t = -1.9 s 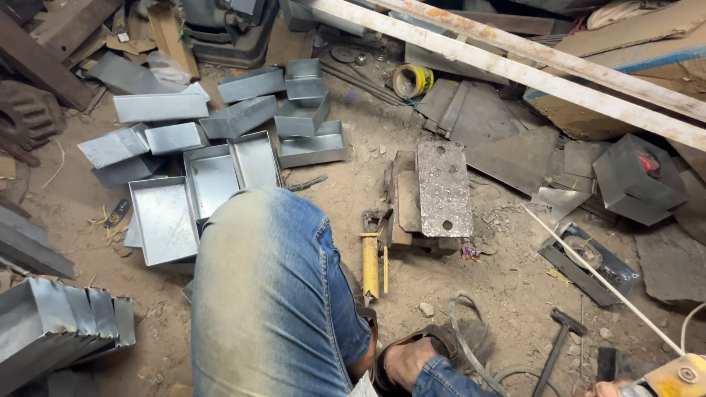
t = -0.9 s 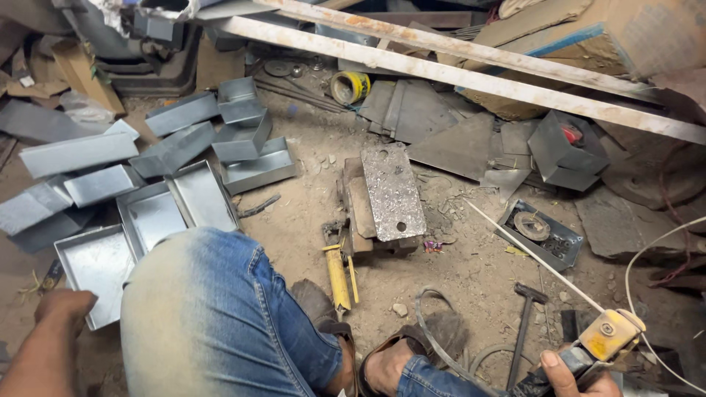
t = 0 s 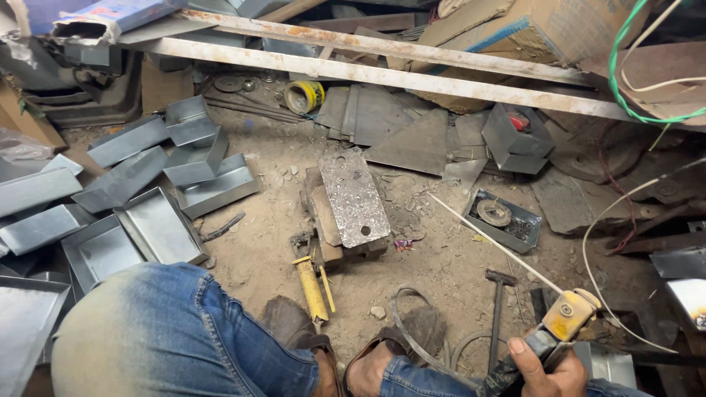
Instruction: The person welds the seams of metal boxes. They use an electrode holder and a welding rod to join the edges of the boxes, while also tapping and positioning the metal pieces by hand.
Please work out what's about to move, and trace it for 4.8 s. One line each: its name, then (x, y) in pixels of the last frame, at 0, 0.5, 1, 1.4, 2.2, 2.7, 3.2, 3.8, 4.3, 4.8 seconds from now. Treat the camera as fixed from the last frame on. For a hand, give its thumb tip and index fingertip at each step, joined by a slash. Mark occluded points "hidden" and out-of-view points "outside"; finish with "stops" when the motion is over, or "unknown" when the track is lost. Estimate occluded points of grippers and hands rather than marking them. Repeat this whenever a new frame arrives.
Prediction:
open rectangular galvanized metal box: (118, 258) (194, 189) (360, 168) (362, 174) (361, 176) (356, 174) stops
yellow and black electrode holder with welding rod: (555, 329) (579, 338) (596, 322) (589, 323) (555, 256) (483, 279) (474, 275) stops
small T-shaped steel hammer: (496, 314) (496, 314) (496, 314) (496, 314) (496, 314) (496, 314) (504, 306) (507, 302) (457, 253) (393, 225)
right hand: (518, 343)/(528, 341) (515, 345)/(523, 340) (511, 347)/(524, 344) (501, 360)/(520, 346) (490, 263)/(481, 271) (451, 270)/(442, 274) (494, 296)/(504, 300) (498, 311)/(512, 313) (437, 271)/(441, 265) (376, 264)/(381, 237)

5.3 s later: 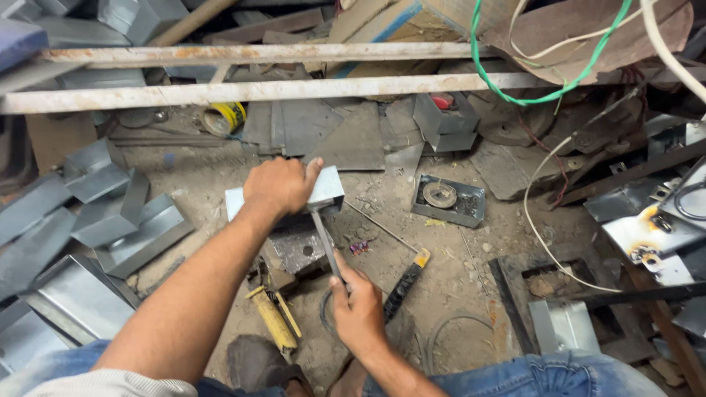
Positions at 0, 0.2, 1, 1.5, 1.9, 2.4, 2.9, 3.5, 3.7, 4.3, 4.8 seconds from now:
open rectangular galvanized metal box: (285, 197) (287, 201) (293, 202) (301, 203) (301, 206) (267, 219) (269, 219) (269, 217) (279, 222) stops
small T-shaped steel hammer: (329, 245) (313, 261) (317, 260) (350, 254) (402, 250) (350, 247) (343, 243) (359, 222) (394, 223) (390, 223) (389, 227)
left hand: (320, 163)/(300, 183) (321, 163)/(299, 183) (325, 170)/(305, 187) (326, 170)/(304, 189) (310, 209)/(314, 177) (273, 212)/(285, 187) (275, 213)/(287, 188) (275, 209)/(288, 186) (272, 197)/(280, 186) (284, 206)/(277, 192) (293, 258)/(308, 236)
right hand: (334, 282)/(336, 253) (329, 285)/(328, 257) (332, 288)/(330, 257) (350, 289)/(357, 262) (388, 273)/(375, 279) (365, 263)/(363, 284) (357, 251)/(359, 266) (371, 233)/(367, 258) (399, 237)/(391, 260) (397, 241)/(389, 262) (394, 244)/(386, 263)

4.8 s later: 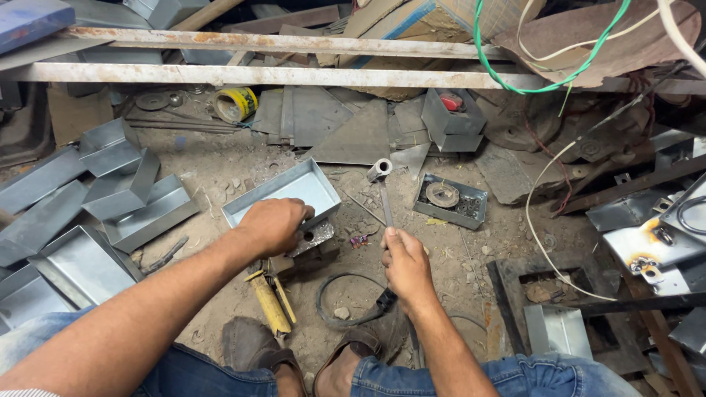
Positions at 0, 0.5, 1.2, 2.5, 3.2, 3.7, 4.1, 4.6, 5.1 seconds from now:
open rectangular galvanized metal box: (281, 203) (277, 202) (278, 203) (284, 198) (272, 225) (276, 205) stops
small T-shaped steel hammer: (386, 205) (375, 210) (314, 253) (329, 232) (387, 206) (360, 217) (346, 203) (342, 185) (367, 179)
left hand: (292, 236)/(308, 217) (279, 233)/(293, 222) (278, 235)/(274, 166) (284, 230)/(271, 167) (273, 236)/(279, 200) (299, 192)/(300, 180) (302, 187)/(304, 183) stops
right hand: (391, 230)/(382, 248) (383, 232)/(377, 252) (334, 278)/(330, 273) (328, 269)/(328, 257) (388, 236)/(374, 238) (370, 239)/(364, 263) (355, 222)/(356, 246) (354, 203)/(359, 220) (378, 200)/(375, 221)

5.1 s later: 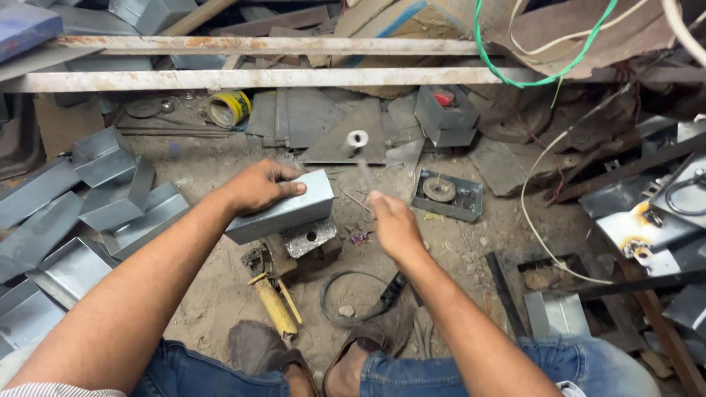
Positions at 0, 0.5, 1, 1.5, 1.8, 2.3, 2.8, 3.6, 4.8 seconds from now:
open rectangular galvanized metal box: (279, 207) (281, 205) (313, 187) (369, 205) (386, 221) (380, 235) (379, 231) (370, 231) (267, 225)
yellow and black electrode holder with welding rod: (397, 283) (397, 283) (397, 283) (397, 283) hidden hidden hidden hidden (409, 271)
small T-shaped steel hammer: (367, 176) (463, 261) (458, 279) stops
left hand: (305, 192)/(307, 182) (306, 198)/(296, 179) (296, 211)/(299, 172) (368, 255)/(349, 208) (368, 284)/(366, 174) (363, 299)/(371, 182) (367, 303)/(372, 182) (370, 295)/(360, 183) (286, 212)/(287, 202)
right hand: (378, 197)/(376, 218) (458, 265)/(462, 276) (456, 283)/(462, 288) (379, 260)/(396, 193) (366, 275)/(392, 198) (359, 298)/(385, 208) (360, 296)/(385, 201) (373, 263)/(377, 203) (406, 259)/(414, 273)

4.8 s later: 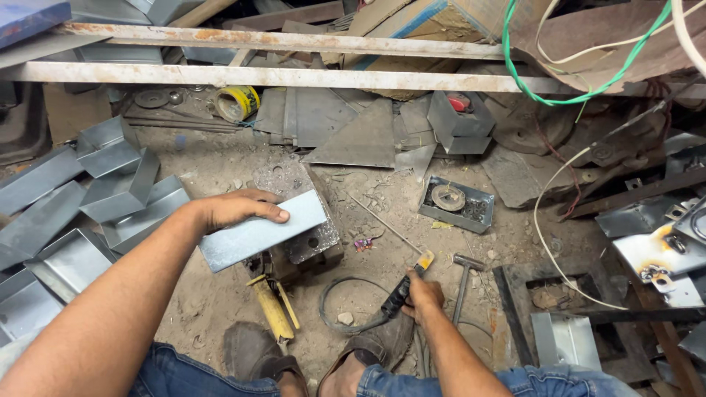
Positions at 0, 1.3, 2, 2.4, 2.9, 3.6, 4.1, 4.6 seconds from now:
open rectangular galvanized metal box: (263, 232) (253, 201) (257, 204) (251, 203) stops
yellow and black electrode holder with welding rod: (409, 281) (506, 276) (478, 313) (472, 325) (463, 333) (464, 328) (467, 327) (475, 330)
left hand: (282, 220)/(285, 207) (278, 184)/(253, 189) (275, 183)/(272, 184) (272, 185)/(239, 188) (271, 184)/(238, 182) (269, 183)/(235, 174) stops
right hand: (407, 269)/(414, 284) (478, 299)/(492, 270) (441, 338)/(464, 307) (438, 344)/(460, 315) (430, 346)/(450, 328) (432, 344)/(448, 332) (434, 345)/(450, 330) (437, 342)/(456, 321)

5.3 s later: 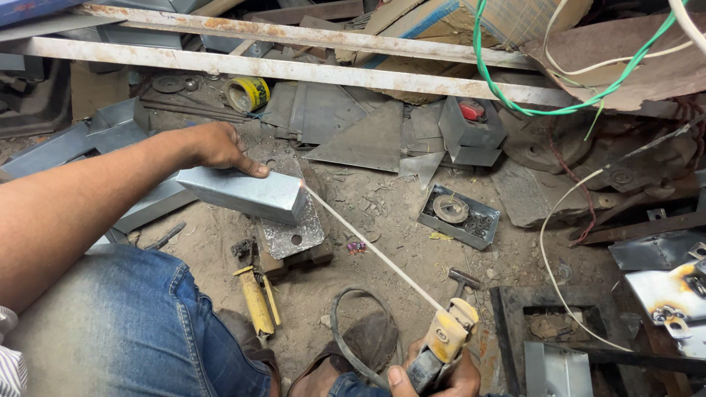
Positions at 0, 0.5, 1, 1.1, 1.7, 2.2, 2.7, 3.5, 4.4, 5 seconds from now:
open rectangular galvanized metal box: (242, 194) (242, 194) (241, 193) (241, 195) (242, 195) (251, 182) (261, 169) stops
yellow and black electrode holder with welding rod: (439, 348) (439, 348) (443, 352) (467, 354) (450, 348) (449, 348) (453, 339) (433, 330) stops
left hand: (264, 176)/(233, 154) (264, 175)/(231, 169) (256, 172)/(238, 167) (262, 176)/(235, 170) (263, 177)/(235, 171) (266, 166)/(245, 169) (272, 156)/(268, 139) (230, 179)/(240, 139) stops
right hand: (401, 363)/(424, 343) (398, 363)/(420, 349) (415, 363)/(435, 346) (419, 363)/(438, 346) (411, 361)/(436, 340) (410, 363)/(434, 345) (413, 350)/(437, 331) (395, 344)/(417, 329) stops

